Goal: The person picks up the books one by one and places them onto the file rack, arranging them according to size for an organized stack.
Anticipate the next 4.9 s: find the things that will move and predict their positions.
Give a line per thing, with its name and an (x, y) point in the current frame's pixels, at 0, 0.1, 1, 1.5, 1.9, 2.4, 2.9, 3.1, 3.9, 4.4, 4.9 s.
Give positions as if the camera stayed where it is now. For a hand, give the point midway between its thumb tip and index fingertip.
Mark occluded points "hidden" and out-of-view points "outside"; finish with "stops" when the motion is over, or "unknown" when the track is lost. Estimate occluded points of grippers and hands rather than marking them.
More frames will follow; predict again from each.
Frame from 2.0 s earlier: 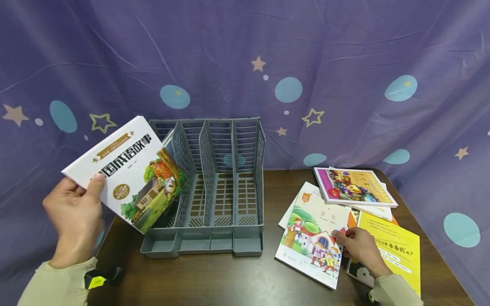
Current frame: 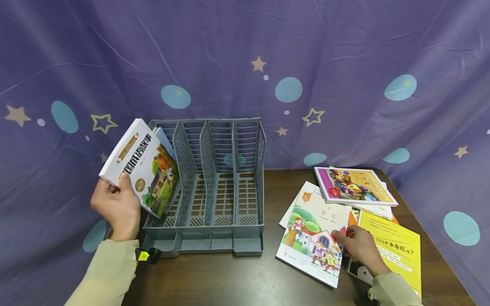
white book with black title and cottage picture: (143, 171) (145, 171) (160, 169) stops
cream book with red-roofed house picture: (315, 238) (315, 238) (315, 238) (315, 238) (315, 238) (315, 238) (315, 238) (315, 238) (318, 240) (321, 244) (322, 249)
left hand: (116, 170) (118, 171) (140, 169) (146, 170) (147, 171) (150, 173) (150, 175) (150, 178) (145, 185) (146, 193) (160, 198)
right hand: (333, 233) (333, 233) (333, 234) (333, 235) (333, 235) (333, 237) (333, 237) (333, 237) (338, 241) (341, 242) (342, 243)

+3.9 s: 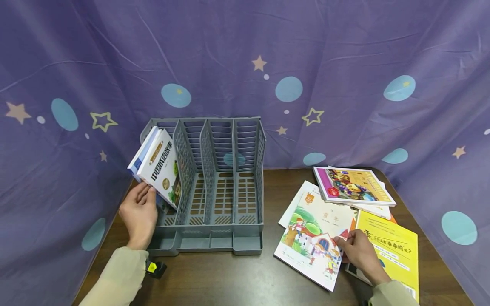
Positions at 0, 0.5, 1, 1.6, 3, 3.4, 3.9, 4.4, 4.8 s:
cream book with red-roofed house picture: (317, 239) (320, 243) (321, 248) (320, 250) (315, 243) (314, 242) (308, 246) (301, 249) (297, 250)
left hand: (145, 184) (145, 192) (160, 197) (184, 203) (211, 211) (221, 213) (232, 214) (240, 213) (243, 214)
right hand: (336, 240) (339, 241) (341, 243) (338, 239) (334, 231) (333, 232) (329, 234) (323, 235) (319, 238)

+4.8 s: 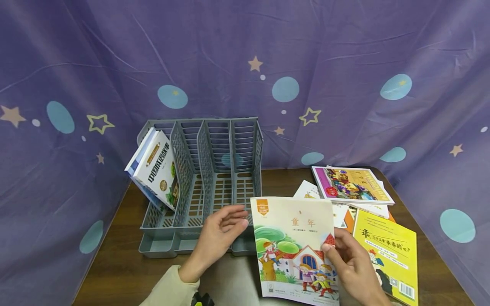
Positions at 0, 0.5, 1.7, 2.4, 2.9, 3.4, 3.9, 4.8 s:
cream book with red-roofed house picture: (295, 251) (291, 252) (284, 257) (282, 257) (280, 257) (278, 257) (275, 255) (247, 234)
left hand: (241, 215) (244, 214) (248, 222) (248, 224) (249, 227) (249, 231) (244, 232) (214, 218)
right hand: (317, 237) (313, 238) (306, 242) (304, 244) (302, 244) (302, 244) (307, 241) (313, 233)

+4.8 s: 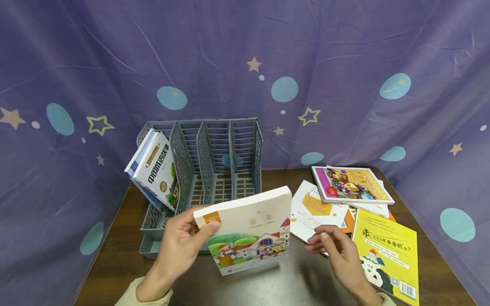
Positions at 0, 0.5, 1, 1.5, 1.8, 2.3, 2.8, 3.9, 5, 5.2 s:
cream book with red-roofed house picture: (247, 234) (223, 215) (199, 206) (181, 197) (172, 193) (162, 190) (153, 186) (150, 179) (160, 173) (164, 173)
left hand: (214, 218) (188, 204) (162, 197) (140, 189) (132, 187) (121, 184) (113, 181) (112, 175) (127, 165) (132, 166)
right hand: (313, 233) (327, 220) (342, 205) (348, 199) (344, 200) (339, 196) (338, 198) stops

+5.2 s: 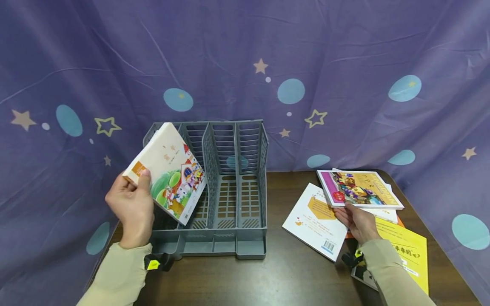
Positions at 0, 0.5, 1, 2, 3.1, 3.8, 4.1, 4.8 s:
cream book with red-roofed house picture: (169, 174) (179, 176) (183, 177) (187, 176) stops
left hand: (138, 167) (154, 172) (161, 173) (169, 169) (173, 167) (174, 174) (174, 178) (171, 185)

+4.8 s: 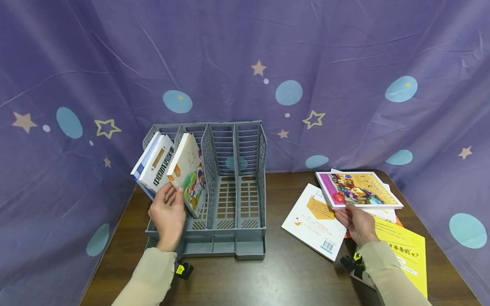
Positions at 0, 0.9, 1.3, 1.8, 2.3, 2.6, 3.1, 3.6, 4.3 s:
yellow and purple book with cartoon children: (358, 190) (359, 192) (361, 196) (361, 198) (363, 197) (361, 197) (358, 194) (346, 193) (322, 199)
left hand: (171, 186) (173, 196) (181, 201) (192, 207) (204, 213) (208, 215) (217, 216) (221, 214) (225, 206)
right hand: (341, 203) (345, 205) (351, 210) (356, 216) (361, 214) (360, 214) (360, 215) (355, 217) (341, 225)

